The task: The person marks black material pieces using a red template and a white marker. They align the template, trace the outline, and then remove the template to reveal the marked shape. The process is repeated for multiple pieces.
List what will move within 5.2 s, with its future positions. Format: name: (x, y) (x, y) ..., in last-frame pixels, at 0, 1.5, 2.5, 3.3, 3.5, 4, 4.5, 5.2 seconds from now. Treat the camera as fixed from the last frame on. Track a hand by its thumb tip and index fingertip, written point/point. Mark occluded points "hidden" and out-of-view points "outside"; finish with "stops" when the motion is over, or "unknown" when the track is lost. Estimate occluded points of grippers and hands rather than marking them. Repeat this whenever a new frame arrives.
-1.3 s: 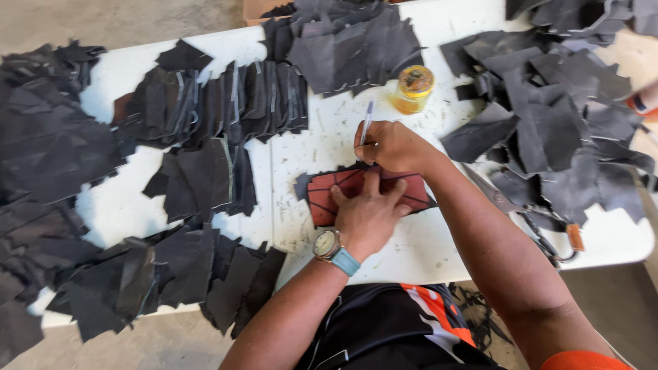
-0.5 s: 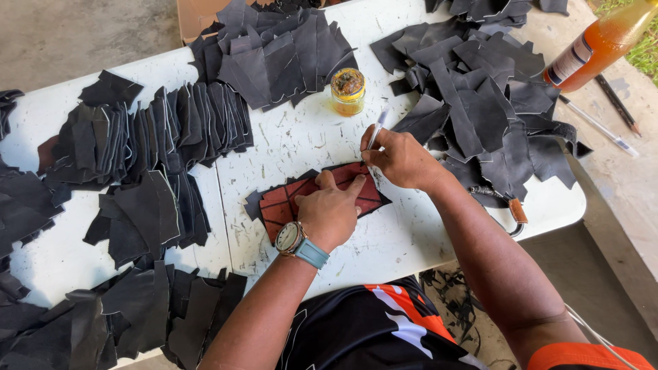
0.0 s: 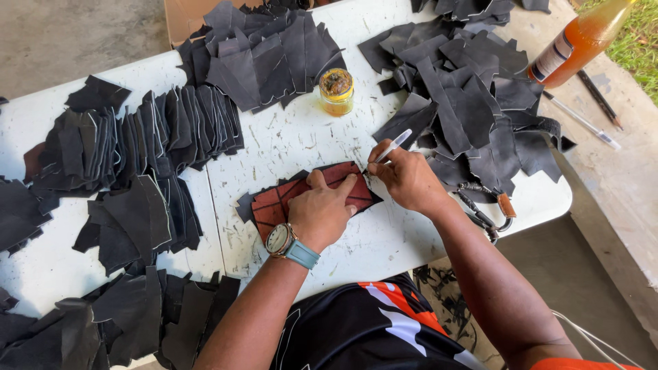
red template with black lines: (311, 197) (352, 237) (221, 195) (297, 165) (295, 162) (264, 160) stops
white marker pen: (390, 149) (378, 151) (580, 135) (350, 163) (333, 155) (306, 156) (291, 158) (296, 175)
long black patchwork leather panel: (302, 179) (330, 186) (375, 131) (267, 70) stops
medium black patchwork leather piece: (129, 223) (129, 223) (129, 223) (129, 223) (129, 223) (107, 236) (66, 237) (360, 227)
left hand: (354, 209)/(351, 176) (345, 257)/(328, 218) (297, 159)/(291, 143) (332, 192)/(316, 161) (323, 190)/(307, 157) (179, 230)/(132, 207) (49, 242)/(47, 231) (314, 218)/(312, 203)
right hand: (373, 167)/(376, 161) (383, 173)/(389, 165) (543, 168)/(534, 133) (352, 186)/(357, 160) (355, 165)/(341, 151) (331, 163)/(316, 151) (311, 163)/(297, 146) (404, 222)/(370, 222)

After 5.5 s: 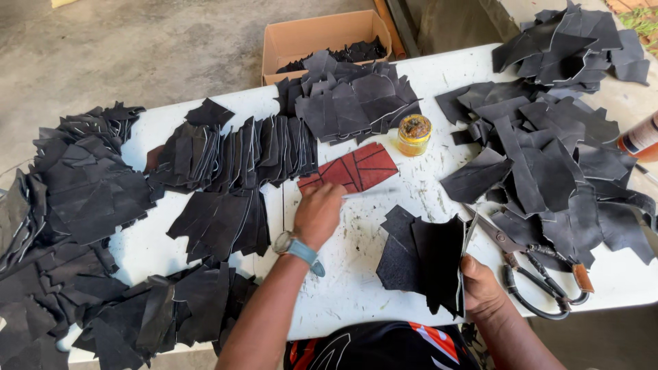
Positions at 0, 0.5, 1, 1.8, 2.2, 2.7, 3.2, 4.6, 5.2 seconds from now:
red template with black lines: (347, 172) (347, 172) (347, 172) (347, 172) (345, 207) (340, 221) stops
white marker pen: (368, 193) (260, 237) (305, 231) (272, 207) (270, 226) stops
medium black patchwork leather piece: (422, 257) (398, 261) (417, 247) (418, 248) (424, 244) (389, 255) (444, 240) (338, 212) (354, 219)
small pointed black leather piece: hidden hidden hidden hidden hidden (367, 259) (317, 270) (324, 282) (324, 282)
left hand: (340, 198)/(343, 192) (359, 249)/(355, 233) (304, 253)/(296, 231) (280, 217)/(276, 202) (354, 234)/(355, 213) (375, 235)/(386, 230) (314, 245)/(304, 236) (313, 210)/(316, 203) (330, 208)/(323, 203)
right hand: (472, 261)/(441, 262) (448, 259)/(403, 252) (467, 241)/(432, 242) (466, 242)/(434, 242) (486, 239)/(443, 233) (384, 290)/(383, 200) (469, 232)/(470, 223) (402, 245)/(400, 184) (401, 248)/(409, 183)

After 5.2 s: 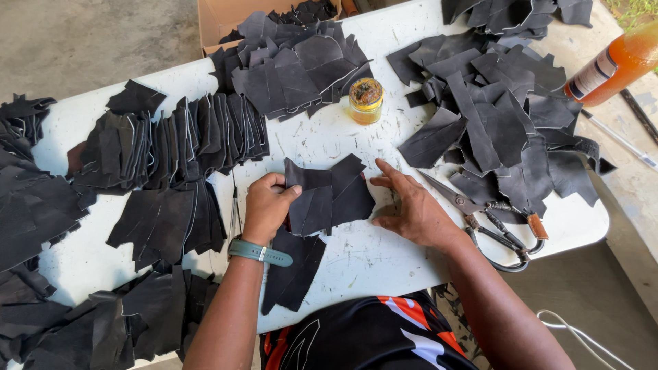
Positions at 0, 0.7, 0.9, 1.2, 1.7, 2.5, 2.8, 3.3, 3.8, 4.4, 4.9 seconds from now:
red template with black lines: (306, 206) (306, 206) (306, 206) (303, 217) (311, 214) (298, 217) stops
medium black patchwork leather piece: (328, 195) (331, 195) (344, 192) (353, 199) (355, 199) (355, 198) (349, 201) stops
small pointed black leather piece: (293, 269) (293, 269) (293, 269) (293, 269) (293, 269) (293, 269) (287, 282) (284, 224) (250, 213) (282, 218) (284, 219)
left hand: (298, 188)/(291, 184) (305, 187)/(293, 185) (286, 185)/(279, 178) (296, 214)/(292, 202) (332, 229)/(320, 191) (283, 231)/(272, 218) (283, 259)/(271, 252) (274, 218)/(276, 197) (235, 215)/(233, 193) (267, 218)/(266, 200) (269, 218)/(268, 199)
right hand: (375, 225)/(379, 155) (369, 215)/(360, 184) (380, 214)/(373, 188) (393, 214)/(384, 188) (412, 221)/(422, 161) (340, 230)/(326, 202) (331, 231)/(319, 205) (325, 233)/(314, 195) stops

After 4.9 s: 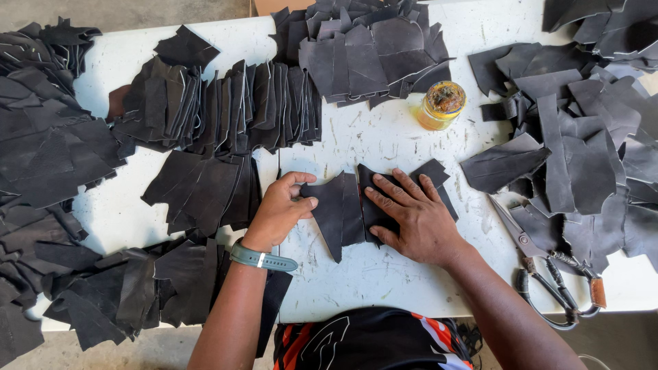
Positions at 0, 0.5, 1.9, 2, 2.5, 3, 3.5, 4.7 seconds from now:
medium black patchwork leather piece: (403, 200) (406, 200) (410, 200) (421, 190) (442, 192) (437, 202) (449, 200) (493, 194)
small pointed black leather piece: (336, 211) (339, 206) (363, 211) (359, 205) (355, 202) (360, 209) (356, 208) (376, 216)
left hand: (316, 202)/(316, 181) (331, 206)/(319, 183) (397, 243)/(385, 196) (394, 240)/(382, 193) (389, 236)/(373, 189) (389, 260)/(377, 190) (390, 254)/(369, 184) (405, 216)/(405, 199)
right hand: (373, 229)/(369, 188) (374, 229)/(378, 177) (426, 235)/(411, 230) (419, 234)/(407, 231) (413, 232)/(410, 219) (413, 250)/(412, 219) (406, 245)/(411, 218) (429, 220)/(436, 185)

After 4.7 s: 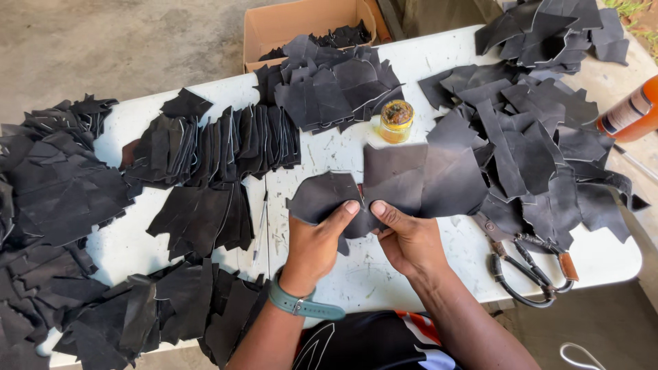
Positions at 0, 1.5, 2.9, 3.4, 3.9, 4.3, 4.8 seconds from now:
medium black patchwork leather piece: (424, 180) (411, 233) (400, 249) stops
small pointed black leather piece: (327, 202) (341, 241) (344, 248) stops
left hand: (354, 205)/(354, 192) (344, 220)/(351, 207) (354, 234)/(345, 211) (355, 228)/(344, 207) (357, 228)/(347, 209) (355, 222)/(359, 217) (356, 219)/(359, 218)
right hand: (378, 208)/(382, 182) (402, 300)/(401, 259) (370, 238)/(370, 228) (371, 233)/(376, 231) (371, 234)/(376, 231) (375, 222)/(371, 220) (375, 220)/(373, 218)

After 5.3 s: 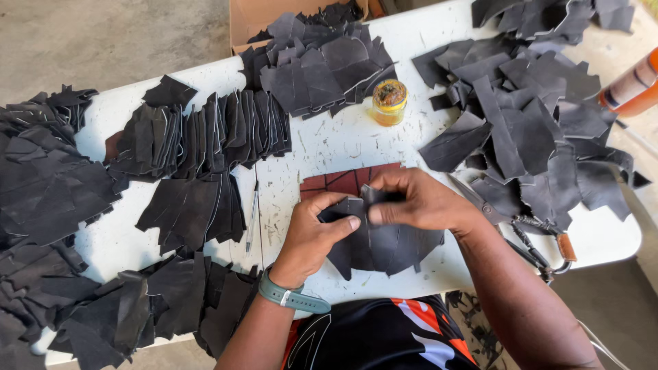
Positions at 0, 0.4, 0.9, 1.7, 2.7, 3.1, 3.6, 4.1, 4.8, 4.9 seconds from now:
medium black patchwork leather piece: (401, 234) (390, 225) (378, 154) (381, 161) (383, 159) (385, 160) (381, 155) (383, 161) (384, 158) (384, 154)
small pointed black leather piece: (347, 234) (345, 221) (328, 184) (328, 188) (332, 188) (331, 188) (332, 182) stops
left hand: (355, 218)/(358, 201) (354, 200)/(340, 175) (344, 199)/(325, 164) (343, 200)/(326, 165) (346, 203)/(332, 169) (345, 200)/(332, 165) (344, 196)/(331, 163) (345, 198)/(333, 166) (348, 200)/(340, 165) (348, 199)/(341, 166)
right hand: (372, 211)/(371, 206) (363, 203)/(362, 185) (346, 199)/(344, 168) (354, 204)/(349, 173) (347, 189)/(345, 142) (352, 204)/(354, 157) (367, 211)/(358, 178) (358, 219)/(356, 180) (355, 215)/(359, 173) (351, 207)/(357, 167)

